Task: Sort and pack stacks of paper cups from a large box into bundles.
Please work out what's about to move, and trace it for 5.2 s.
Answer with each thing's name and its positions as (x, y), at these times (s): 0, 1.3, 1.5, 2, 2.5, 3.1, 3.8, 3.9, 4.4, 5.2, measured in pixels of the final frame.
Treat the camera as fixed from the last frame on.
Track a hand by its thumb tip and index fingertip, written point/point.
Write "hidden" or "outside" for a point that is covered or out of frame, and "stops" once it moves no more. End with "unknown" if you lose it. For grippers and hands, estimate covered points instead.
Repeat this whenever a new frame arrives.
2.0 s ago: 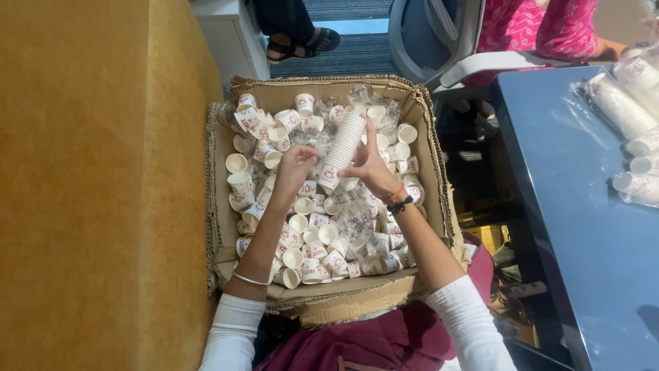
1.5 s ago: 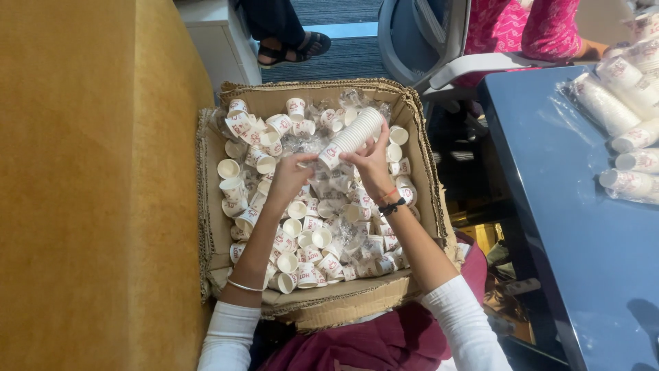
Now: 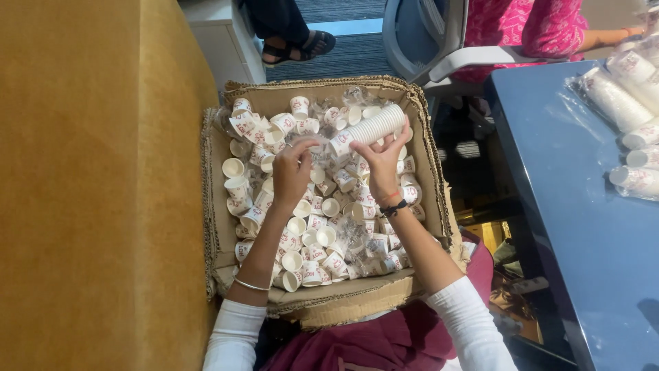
stack of white paper cups: (368, 130) (352, 146) (349, 149) (326, 153) (317, 157) (333, 167) (325, 169) (326, 166) (324, 167) (349, 230)
clear plastic sleeve: (317, 148) (318, 151) (318, 154) (321, 158) (317, 157) (337, 163) (326, 165) (327, 164) (324, 165) (348, 233)
left hand: (307, 152)/(317, 142) (320, 167)/(326, 132) (325, 167)/(328, 130) (322, 168)/(323, 130) (334, 188)/(349, 153) (347, 189)/(339, 135) (339, 179)/(332, 147) (339, 175)/(330, 144) (334, 174)/(330, 143) (340, 177)/(346, 183)
right hand: (354, 145)/(403, 113) (331, 164)/(380, 150) (326, 165)/(371, 153) (330, 171)/(327, 156) (321, 179)/(322, 164) (348, 167)/(343, 154) (334, 166)/(334, 141) (340, 163)/(348, 143) (331, 167)/(346, 140) (363, 241)/(359, 211)

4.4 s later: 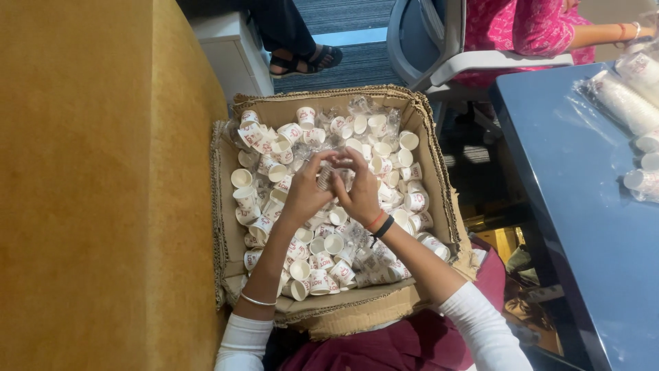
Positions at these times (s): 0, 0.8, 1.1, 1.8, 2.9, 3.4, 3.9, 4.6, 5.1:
stack of white paper cups: (328, 175) (354, 237) (515, 253) outside outside hidden hidden hidden hidden
clear plastic sleeve: (328, 173) (353, 240) (515, 253) outside outside hidden hidden hidden hidden
stack of white paper cups: hidden hidden hidden hidden hidden hidden hidden (320, 198) (322, 177)
left hand: (338, 182)/(333, 152) (345, 185)/(351, 191) (342, 182)/(340, 169) (293, 169)/(290, 163) (320, 181)/(318, 169) (320, 183)/(316, 170) (314, 209)/(306, 199) (308, 203)/(316, 190) (331, 188)/(322, 169)
right hand: (335, 176)/(350, 148) (368, 248)/(363, 218) (490, 258)/(523, 244) outside outside (579, 192)/outside (356, 202)/(355, 203) (337, 211)/(322, 194) (335, 202)/(331, 172)

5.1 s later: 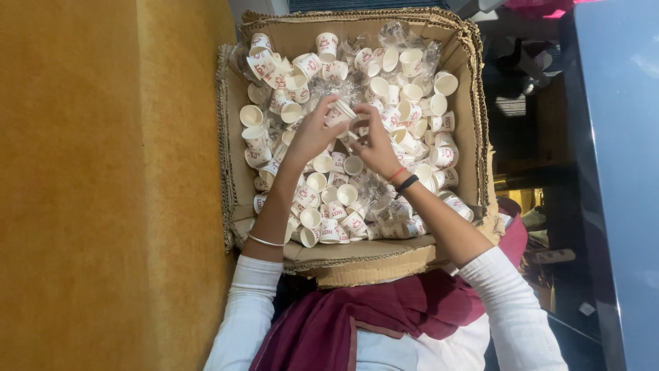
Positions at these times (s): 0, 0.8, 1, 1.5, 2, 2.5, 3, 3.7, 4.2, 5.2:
stack of white paper cups: (339, 114) (312, 133) (327, 133) (319, 120) (325, 137) (312, 128) (323, 134) (327, 141) stops
left hand: (347, 128)/(339, 105) (308, 136)/(312, 118) (328, 147)/(325, 119) (326, 134)/(314, 104) (319, 154)/(320, 127) (315, 146)/(310, 116) (316, 150)/(312, 122) (322, 154)/(326, 129) (335, 161)/(332, 134) (332, 165)/(327, 129)
right hand: (350, 144)/(349, 110) (359, 136)/(356, 123) (357, 128)/(356, 127) (355, 156)/(343, 141) (352, 136)/(344, 133) (350, 144)/(347, 138) (364, 166)/(366, 163) (363, 134)/(356, 130) (352, 137)/(355, 136) (353, 143)/(349, 128)

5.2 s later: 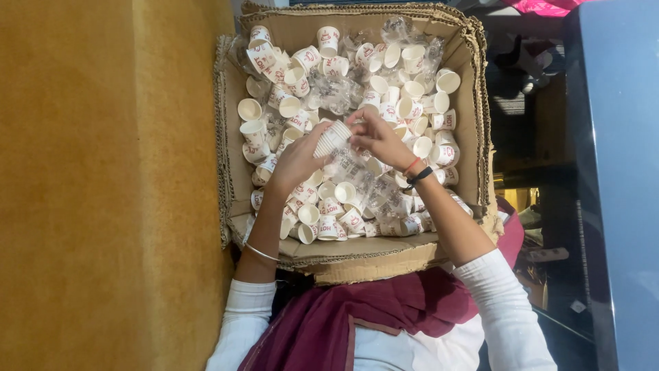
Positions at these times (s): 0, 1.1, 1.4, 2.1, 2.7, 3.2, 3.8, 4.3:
stack of white paper cups: (331, 140) (306, 116) (306, 116) (306, 115) (309, 119) (313, 121) (323, 126) (286, 99)
few nested paper cups: hidden hidden hidden hidden hidden (322, 171) (346, 107) hidden
left hand: (332, 161)/(327, 125) (318, 119)/(300, 93) (318, 121)/(301, 94) (319, 121)/(300, 93) (321, 125)/(303, 95) (326, 130)/(302, 99) (324, 146)/(315, 108) (307, 120)/(278, 92)
right hand: (353, 140)/(349, 124) (314, 206)/(290, 193) (314, 187)/(306, 170) (323, 184)/(307, 171) (324, 180)/(312, 164) (331, 180)/(326, 175) (357, 113)/(354, 119) (336, 131)/(332, 116)

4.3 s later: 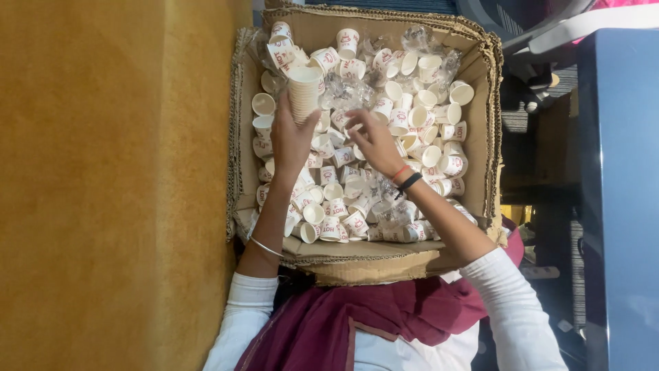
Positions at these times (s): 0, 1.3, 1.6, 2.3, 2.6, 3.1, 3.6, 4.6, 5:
stack of white paper cups: (304, 95) (340, 131) (343, 137) (349, 134) (344, 122) (344, 123) (352, 137) (416, 103) (422, 104)
white paper cup with red print: hidden (381, 114) (362, 129) hidden hidden hidden hidden hidden hidden
white paper cup with red print: hidden hidden hidden hidden hidden (377, 184) (372, 129) hidden hidden
left hand: (323, 118)/(295, 88) (334, 153)/(334, 115) (338, 157)/(339, 120) (339, 160)/(341, 120) (344, 153)/(333, 119) (343, 152)/(332, 119) (345, 159)/(348, 119) (362, 191)/(362, 174) (375, 144)/(387, 139)
right hand: (350, 131)/(347, 115) (393, 117)/(393, 128) (368, 149)/(368, 142) (389, 146)/(394, 104) (420, 167)/(420, 142) (379, 201)/(363, 188) (369, 143)/(368, 99) (416, 107)/(452, 92) (416, 108)/(463, 91)

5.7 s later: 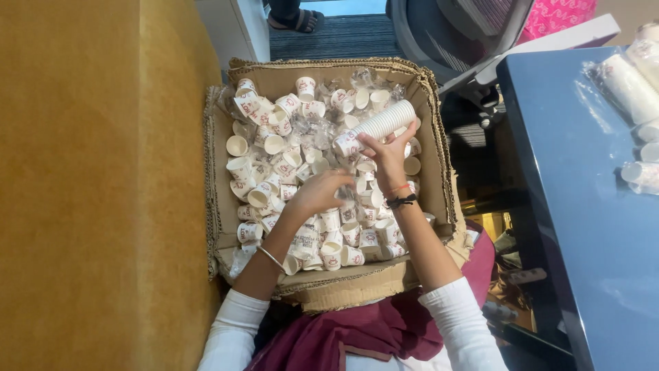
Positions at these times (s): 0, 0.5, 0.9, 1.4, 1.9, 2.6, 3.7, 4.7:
stack of white paper cups: (375, 128) (374, 128) (375, 127) (393, 123) (385, 122) (386, 130) (330, 147) (334, 161)
clear plastic sleeve: hidden hidden (356, 199) (331, 143) (313, 138) (321, 137) (324, 145) (334, 158)
left hand: (344, 208)/(352, 192) (349, 199)/(356, 187) (349, 213)/(361, 193) (326, 151)/(322, 138) (304, 139)/(283, 110) (311, 139)/(304, 135) (332, 171)/(337, 128) (344, 179)/(332, 135)
right hand: (364, 137)/(414, 114) (363, 136)/(413, 115) (363, 135)/(415, 112) (385, 128)/(422, 115) (369, 134)/(426, 112) (352, 145)/(435, 130) (338, 169)/(324, 150) (345, 149)/(341, 145)

